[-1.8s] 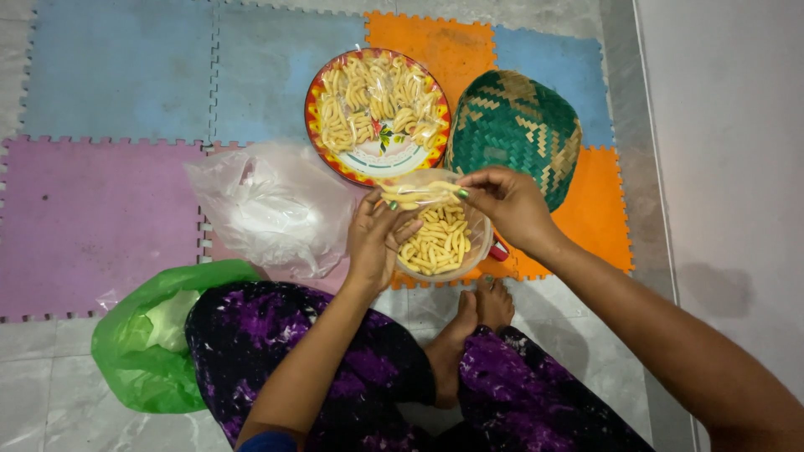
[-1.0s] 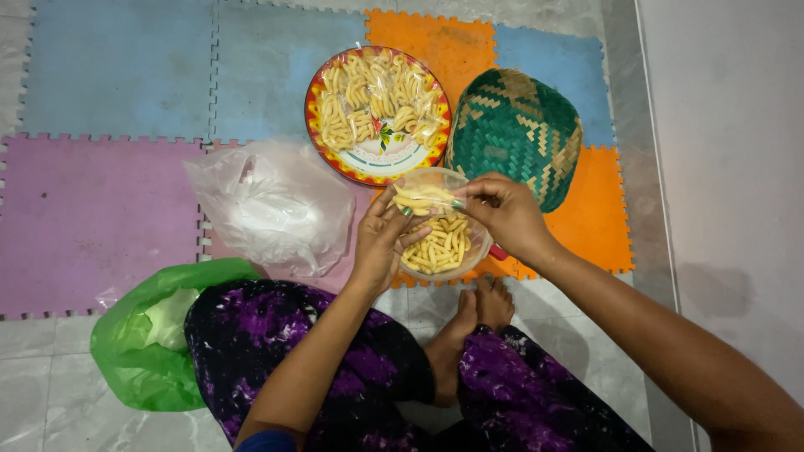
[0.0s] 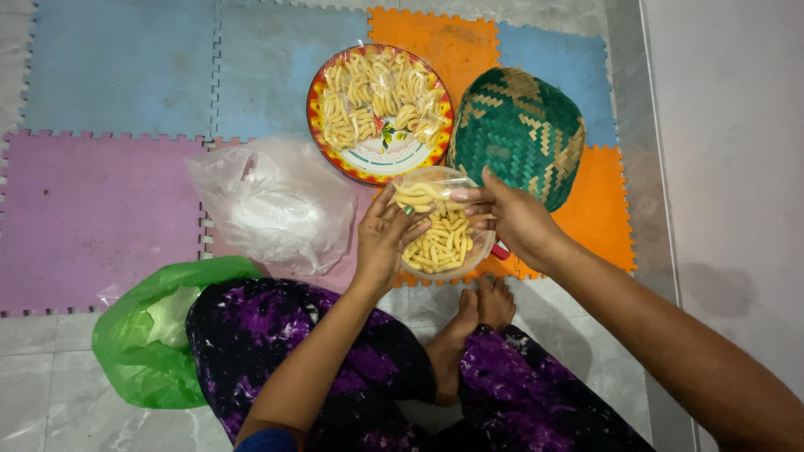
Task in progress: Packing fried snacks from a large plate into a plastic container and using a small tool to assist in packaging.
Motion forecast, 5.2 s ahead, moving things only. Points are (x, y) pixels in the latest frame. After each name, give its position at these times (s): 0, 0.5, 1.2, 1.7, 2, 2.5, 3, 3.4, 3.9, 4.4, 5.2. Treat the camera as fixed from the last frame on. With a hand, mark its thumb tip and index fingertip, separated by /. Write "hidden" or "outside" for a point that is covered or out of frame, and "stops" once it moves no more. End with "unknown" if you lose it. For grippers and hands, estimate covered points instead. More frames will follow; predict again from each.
left hand: (409, 211)/(397, 180) (414, 215)/(400, 179) (417, 222)/(396, 178) (416, 220)/(396, 179) (417, 220)/(396, 180) (421, 219)/(403, 183) (413, 214)/(407, 183) (412, 216)/(405, 182) (414, 215)/(404, 180) (413, 215)/(404, 181) (395, 204)/(390, 173)
right hand: (486, 173)/(458, 196) (492, 159)/(449, 192) (484, 168)/(447, 192) (477, 180)/(448, 193) (471, 181)/(442, 193) (459, 176)/(443, 192) (463, 193)/(437, 198) (463, 197)/(444, 200) (458, 196)/(436, 203) (461, 199)/(434, 200) (504, 170)/(464, 190)

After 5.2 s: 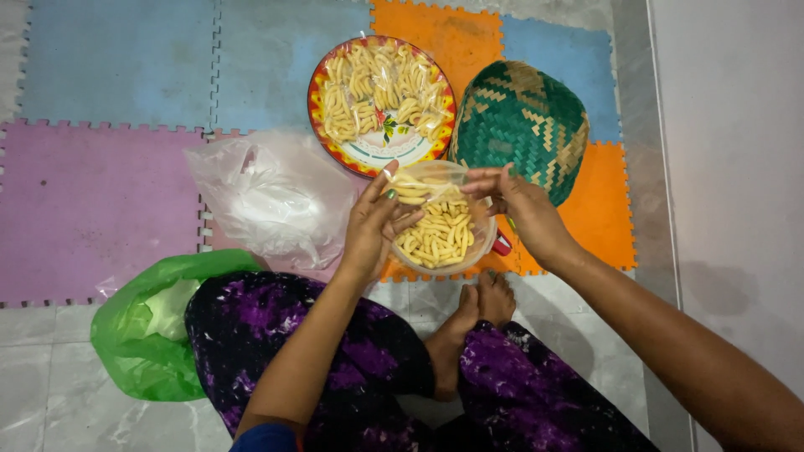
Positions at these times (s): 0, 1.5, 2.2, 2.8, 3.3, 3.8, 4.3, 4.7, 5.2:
yellow fried snack stick: hidden hidden hidden hidden hidden (454, 209) (478, 180) (460, 182) (451, 182)
left hand: (394, 197)/(390, 165) (377, 192)/(386, 168) (382, 197)/(389, 171) (382, 194)/(390, 169) (380, 192)/(390, 169) (380, 193)/(389, 171) (384, 197)/(391, 173) (392, 199)/(396, 174) (396, 199)/(401, 174)
right hand: (507, 164)/(466, 184) (422, 225)/(415, 220) (417, 244)/(411, 225) (416, 240)/(411, 226) (426, 231)/(419, 222) (474, 212)/(470, 205) (507, 182)/(502, 176) (488, 187)/(487, 181) (475, 191)/(478, 188)

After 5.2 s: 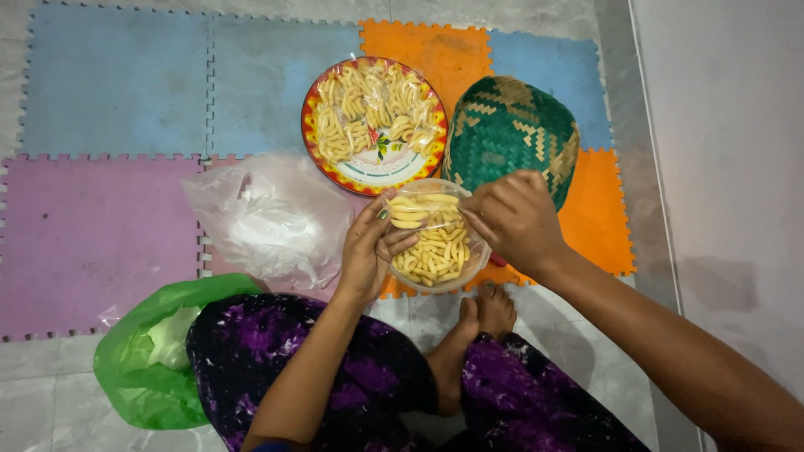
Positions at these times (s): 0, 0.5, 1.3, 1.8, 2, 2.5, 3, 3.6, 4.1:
small clear plastic bag of snacks: (420, 210) (420, 211) (426, 214) (427, 215) (428, 217) (435, 220) (434, 217) stops
left hand: (386, 216)/(391, 191) (392, 220)/(390, 192) (399, 222)/(397, 192) (399, 223)/(392, 188) (403, 228)/(398, 193) (413, 236)/(409, 203) (407, 231)/(401, 199) (410, 234)/(409, 202) (411, 236)/(413, 209)
right hand: (461, 205)/(465, 203) (456, 207)/(456, 204) (468, 215)/(464, 213) (471, 211)/(468, 203) (463, 221)/(461, 209) (466, 221)/(461, 208) (496, 188)/(463, 210) (470, 197)/(449, 212) (472, 198)/(450, 217)

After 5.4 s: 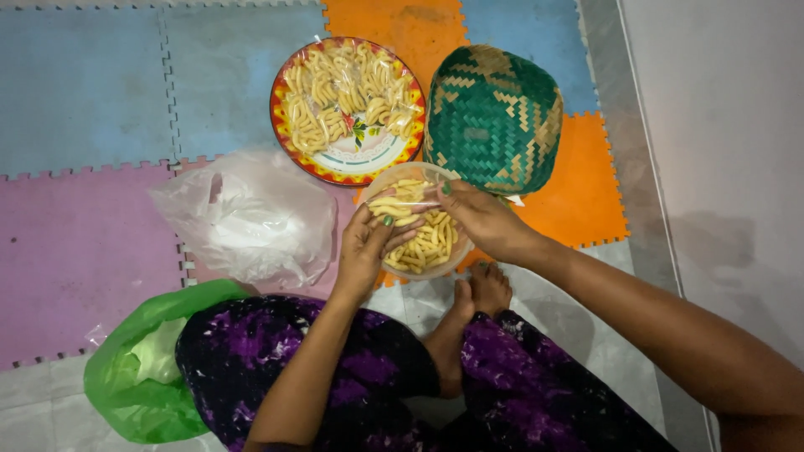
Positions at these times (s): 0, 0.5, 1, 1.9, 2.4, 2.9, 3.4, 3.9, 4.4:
small clear plastic bag of snacks: (402, 206) (401, 204) (402, 206) (402, 204) (392, 195) (383, 194) (369, 189) stops
left hand: (388, 221)/(389, 189) (386, 219)/(386, 184) (389, 222)/(388, 186) (388, 221)/(385, 185) (371, 210)/(369, 176) (360, 208)/(363, 178) (347, 204)/(350, 173) stops
right hand: (440, 183)/(425, 207) (445, 179)/(419, 201) (436, 183)/(418, 215) (439, 172)/(426, 194) (479, 145)/(436, 176) (497, 129)/(449, 166) (484, 139)/(450, 167) (435, 216)/(422, 201) (436, 232)/(425, 223)

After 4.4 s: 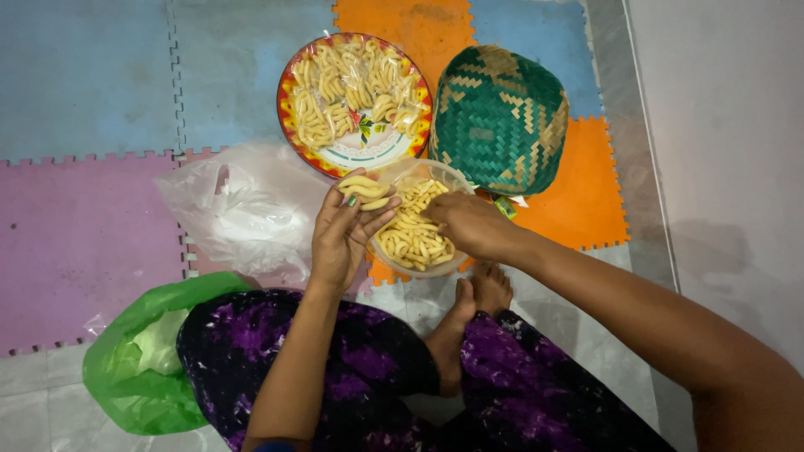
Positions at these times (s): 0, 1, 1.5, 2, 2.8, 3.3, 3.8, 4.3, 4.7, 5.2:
small clear plastic bag of snacks: (376, 190) (380, 192) (379, 192) (380, 191) (386, 194) (391, 194) (389, 193) (399, 194) (406, 196) (407, 202)
yellow fried snack stick: hidden hidden hidden hidden hidden hidden (456, 151) (433, 177) hidden hidden
left hand: (353, 201)/(359, 170) (356, 204)/(363, 173) (357, 203)/(363, 173) (358, 203)/(364, 172) (361, 205)/(368, 176) (367, 207)/(373, 179) (368, 206)/(371, 177) (377, 209)/(378, 178) (387, 213)/(390, 179) (389, 214)/(392, 183)
right hand: (441, 231)/(429, 222) (431, 224)/(420, 221) (432, 214)/(434, 215) (436, 223)/(439, 216) (438, 216)/(440, 221) (446, 205)/(446, 206) (478, 153)/(468, 141) (454, 188)/(447, 173) (448, 193)/(441, 185) (433, 204)/(434, 195)

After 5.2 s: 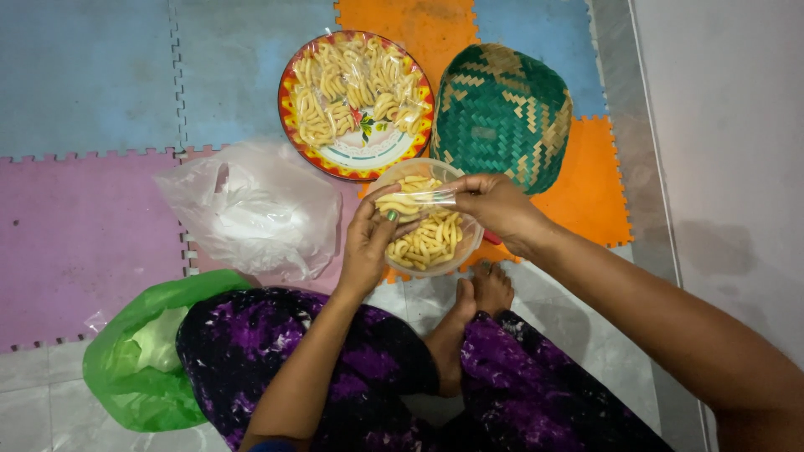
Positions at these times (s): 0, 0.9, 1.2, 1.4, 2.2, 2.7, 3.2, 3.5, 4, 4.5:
small clear plastic bag of snacks: (411, 202) (409, 198) (407, 200) (407, 200) (396, 195) (380, 186) stops
left hand: (392, 215)/(396, 183) (391, 212)/(393, 179) (393, 213)/(395, 182) (392, 214)/(394, 184) (380, 208)/(380, 175) (362, 200)/(362, 168) (362, 201)/(364, 171) stops
right hand: (437, 205)/(437, 196) (460, 157)/(428, 190) (452, 159)/(418, 191) (452, 157)/(418, 187) (483, 140)/(434, 174) (455, 190)/(440, 185) (443, 217)/(443, 228) (441, 221)/(442, 227) (441, 230)/(446, 227) (446, 239)/(449, 228)

